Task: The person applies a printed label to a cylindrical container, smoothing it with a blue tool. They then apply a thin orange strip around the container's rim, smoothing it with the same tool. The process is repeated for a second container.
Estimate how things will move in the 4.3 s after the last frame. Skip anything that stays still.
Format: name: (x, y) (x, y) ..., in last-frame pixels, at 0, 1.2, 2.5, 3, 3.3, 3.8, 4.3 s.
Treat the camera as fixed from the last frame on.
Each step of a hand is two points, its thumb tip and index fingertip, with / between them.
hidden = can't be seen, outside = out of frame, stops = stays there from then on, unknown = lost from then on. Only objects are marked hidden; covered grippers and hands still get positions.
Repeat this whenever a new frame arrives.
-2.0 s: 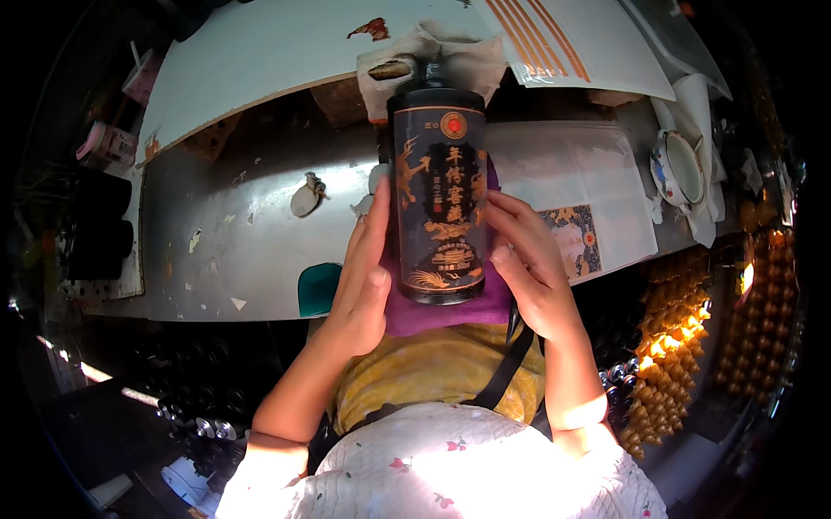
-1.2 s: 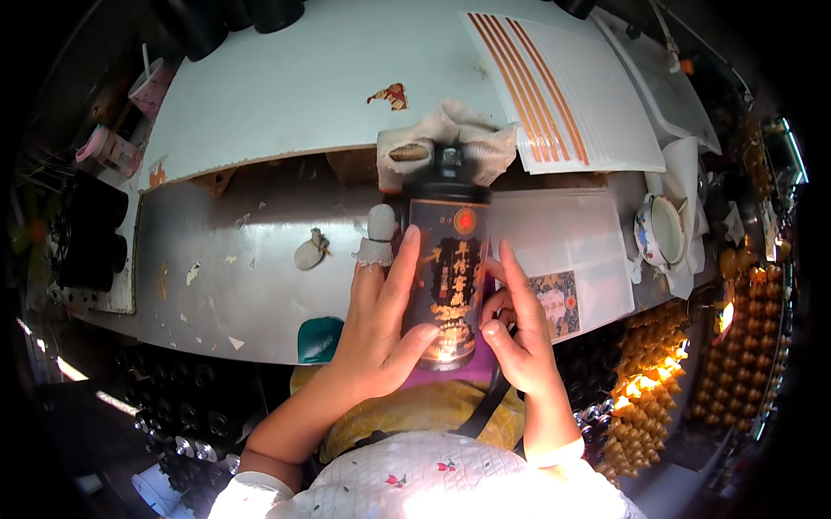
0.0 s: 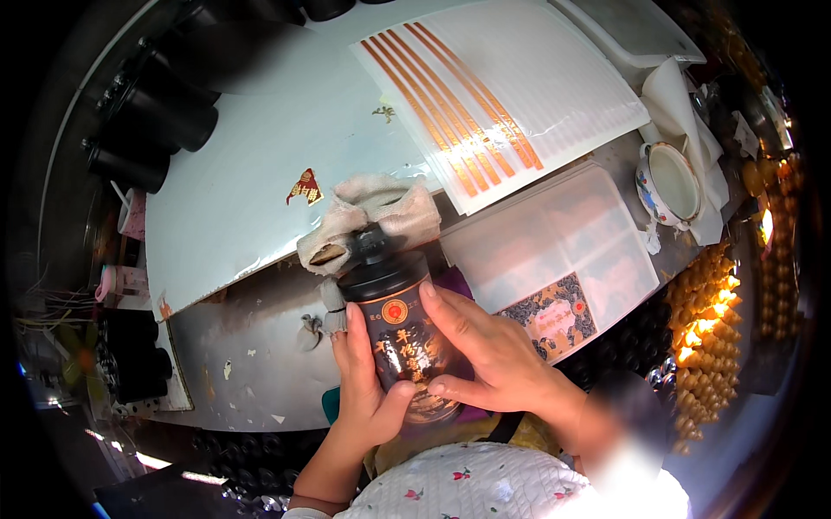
black bottle with printed label: (403, 335) (405, 336) (414, 339) (414, 340) (413, 338) (407, 354) (412, 345)
blue squeegee card: hidden (497, 412) hidden hidden (496, 422) (493, 416) (476, 418)
left hand: (418, 382)/(340, 305) (444, 401)/(357, 325) (392, 371)/(367, 310) (384, 372)/(353, 295) (381, 369)/(354, 294) (371, 398)/(338, 304) (376, 353)/(352, 274)
right hand: (430, 385)/(426, 282) (456, 360)/(453, 292) (456, 378)/(461, 295) (456, 379)/(457, 296) (456, 380)/(456, 299) (451, 377)/(458, 282) (428, 376)/(451, 265)

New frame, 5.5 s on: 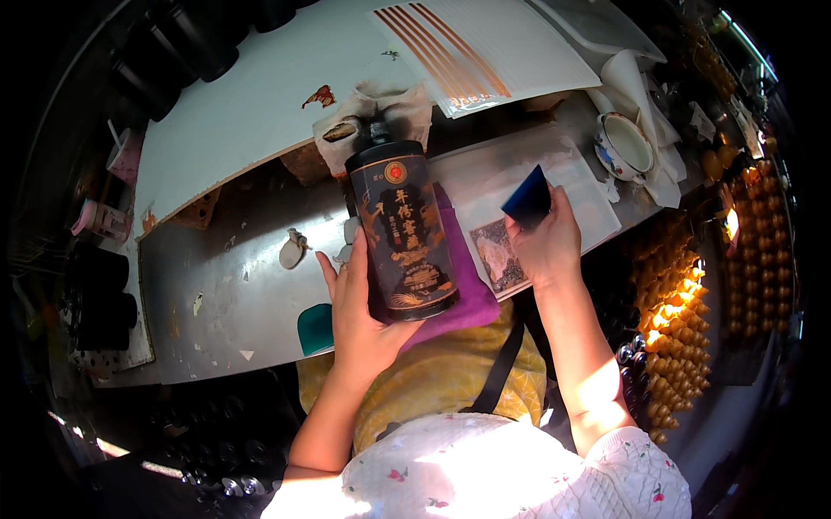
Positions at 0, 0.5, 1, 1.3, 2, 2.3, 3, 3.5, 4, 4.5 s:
black bottle with printed label: (403, 230) (388, 230) (380, 230) (380, 232) (373, 241) (377, 240) (402, 229) (410, 226) stops
blue squeegee card: (527, 199) (442, 243) (457, 240) (450, 290) (412, 128) (431, 210) (417, 335) (412, 228) (379, 90) (491, 190)
left hand: (433, 306)/(359, 227) (421, 307)/(349, 232) (412, 305)/(344, 234) (415, 307)/(343, 238) (405, 313)/(343, 249) (405, 310)/(350, 243) (411, 314)/(334, 262) (427, 318)/(335, 264) (434, 311)/(331, 258) (441, 251)/(359, 158)
right hand: (548, 187)/(534, 174) (441, 260)/(445, 216) (454, 260)/(466, 217) (447, 304)/(449, 267) (404, 169)/(412, 150) (424, 230)/(423, 205) (439, 338)/(422, 327) (409, 243)/(394, 220) (378, 112)/(377, 91) (486, 196)/(497, 172)

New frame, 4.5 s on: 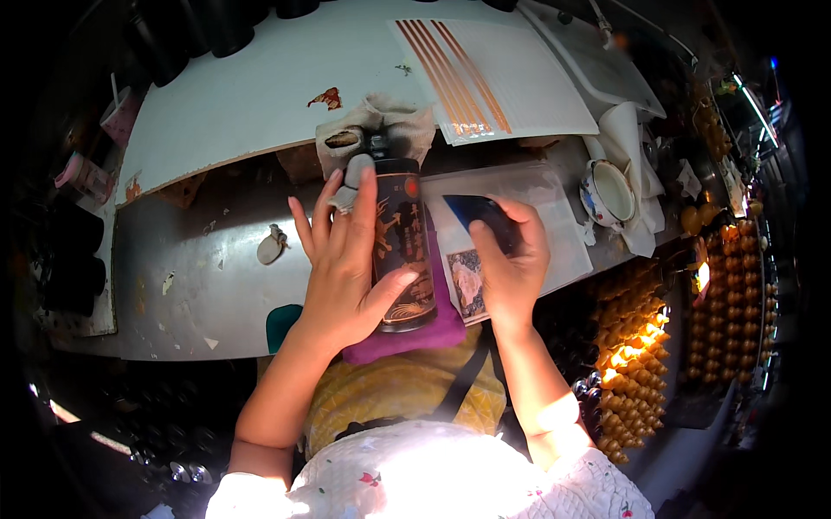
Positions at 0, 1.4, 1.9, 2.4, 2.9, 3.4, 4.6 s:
black bottle with printed label: (400, 247) (384, 239) (394, 240) (388, 239) (393, 242) (386, 244) (382, 237)
blue squeegee card: (480, 221) (409, 265) (382, 350) (424, 308) (548, 263) (496, 185) (491, 191)
left hand: (426, 273)/(362, 168) (420, 325)/(282, 249) (401, 319)/(286, 245) (385, 329)/(328, 254) (379, 326)/(321, 254) (379, 327)/(324, 256) (351, 338)/(316, 272)
right hand: (475, 225)/(489, 204) (401, 269)/(402, 238) (395, 376)/(383, 359) (437, 330)/(450, 326) (553, 208)/(548, 197) (513, 134)/(510, 142) (511, 135)/(502, 149)

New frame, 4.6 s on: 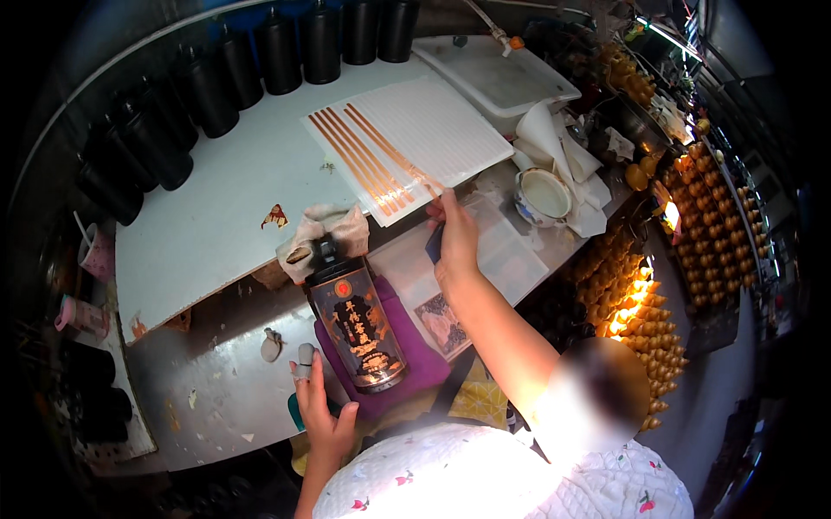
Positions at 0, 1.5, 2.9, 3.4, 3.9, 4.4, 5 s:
blue squeegee card: (435, 243) (468, 281) (479, 268) (481, 266) (485, 265) (474, 275) (465, 276)
thin orange strip: (392, 153) (359, 259) (366, 263) (395, 263) (398, 261) (383, 266) (370, 261)
left hand: (360, 400)/(315, 356) (303, 296)/(299, 304) (310, 287)/(311, 295) (363, 340)/(342, 317) (401, 339)/(363, 289) (389, 345)/(316, 301) (402, 337)/(401, 289)
right hand: (436, 189)/(433, 202) (448, 220)/(442, 212) (464, 216)/(465, 206) (469, 214)/(469, 205) (475, 212)/(476, 203) (466, 224)/(464, 213) (452, 228)/(448, 221)

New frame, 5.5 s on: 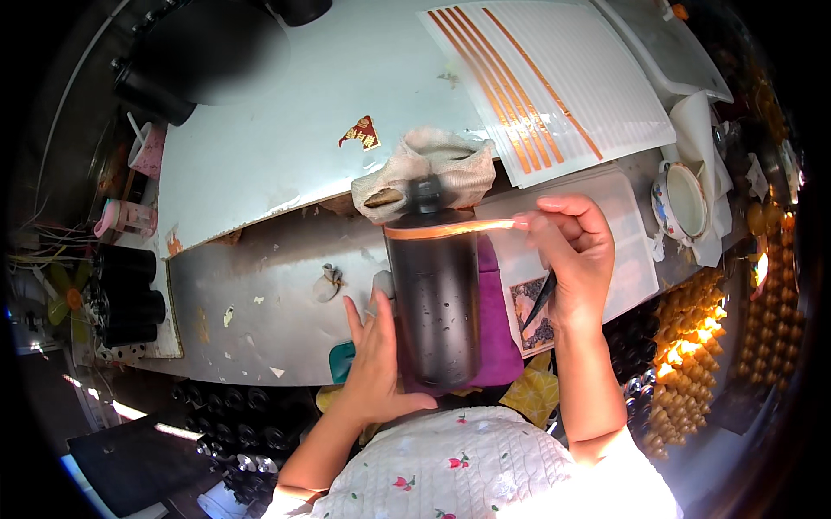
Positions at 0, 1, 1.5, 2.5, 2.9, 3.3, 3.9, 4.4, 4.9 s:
blue squeegee card: (539, 301) (494, 285) (498, 302) hidden hidden hidden hidden hidden hidden
left hand: (448, 393)/(377, 287) (460, 320)/(360, 234) (411, 319)/(349, 249) (449, 323)/(357, 234) (449, 324)/(354, 232) (440, 323)/(352, 227) (437, 322)/(373, 238) (437, 325)/(427, 244) (442, 313)/(404, 232)
right hand: (537, 217)/(544, 200) (482, 215)/(498, 191) (463, 286)/(478, 246) (460, 302)/(444, 236) (457, 301)/(438, 237) (462, 293)/(484, 216) (459, 297)/(474, 223) stops

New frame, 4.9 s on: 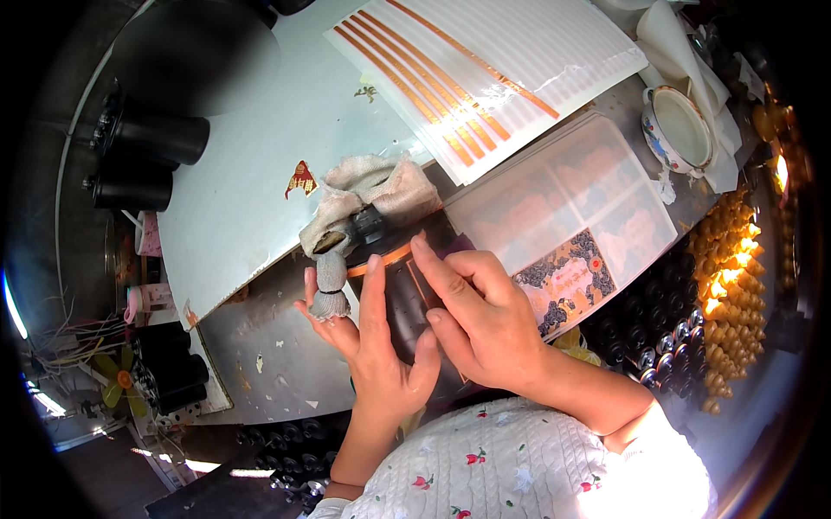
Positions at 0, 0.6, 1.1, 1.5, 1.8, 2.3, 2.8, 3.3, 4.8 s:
black bottle with printed label: (408, 306) (402, 316) (400, 310) (397, 290) (405, 290) (415, 300) (403, 298) (411, 310) (426, 311)
blue squeegee card: hidden hidden hidden hidden (529, 226) (456, 238) (405, 256) (453, 312) (472, 300)
left hand: (428, 328)/(367, 262) (424, 337)/(348, 277) (427, 336)/(341, 279) (434, 330)/(427, 257) (472, 376)/(474, 325) (451, 370)/(395, 321) (465, 367)/(424, 323) (456, 391)/(369, 318) (417, 316)/(415, 240)
right hand: (439, 313)/(421, 243) (434, 323)/(380, 279) (433, 314)/(418, 234) (445, 290)/(447, 216) (546, 221)/(541, 190) (451, 235)/(460, 197) (421, 263)/(409, 228) (434, 274)/(418, 241) (444, 283)/(444, 219)

